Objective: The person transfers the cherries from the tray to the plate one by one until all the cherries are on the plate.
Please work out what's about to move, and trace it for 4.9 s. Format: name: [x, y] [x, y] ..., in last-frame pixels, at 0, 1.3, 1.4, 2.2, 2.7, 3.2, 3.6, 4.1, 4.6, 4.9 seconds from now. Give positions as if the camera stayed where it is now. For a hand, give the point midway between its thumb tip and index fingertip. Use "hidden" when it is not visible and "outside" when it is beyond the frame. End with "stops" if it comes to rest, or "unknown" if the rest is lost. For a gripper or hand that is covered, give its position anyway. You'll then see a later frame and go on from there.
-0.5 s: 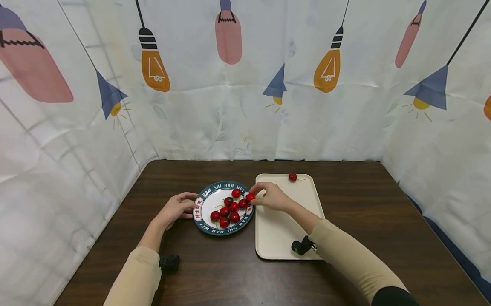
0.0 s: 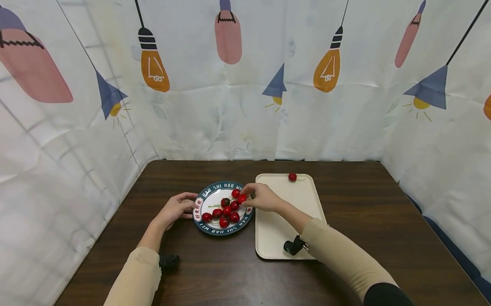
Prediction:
red cherry: [242, 199] [229, 198] stops
right hand: [233, 202] [219, 199] [220, 199] [238, 194] [257, 187] [277, 180] [286, 176] [288, 175] [285, 180] [282, 183]

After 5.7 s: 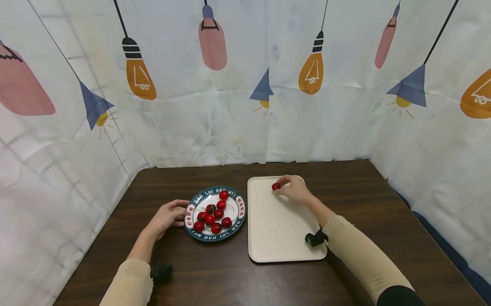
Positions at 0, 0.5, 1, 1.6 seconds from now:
red cherry: [275, 187] [263, 193] [250, 197] [233, 203]
right hand: [269, 189] [256, 194] [241, 200] [225, 206]

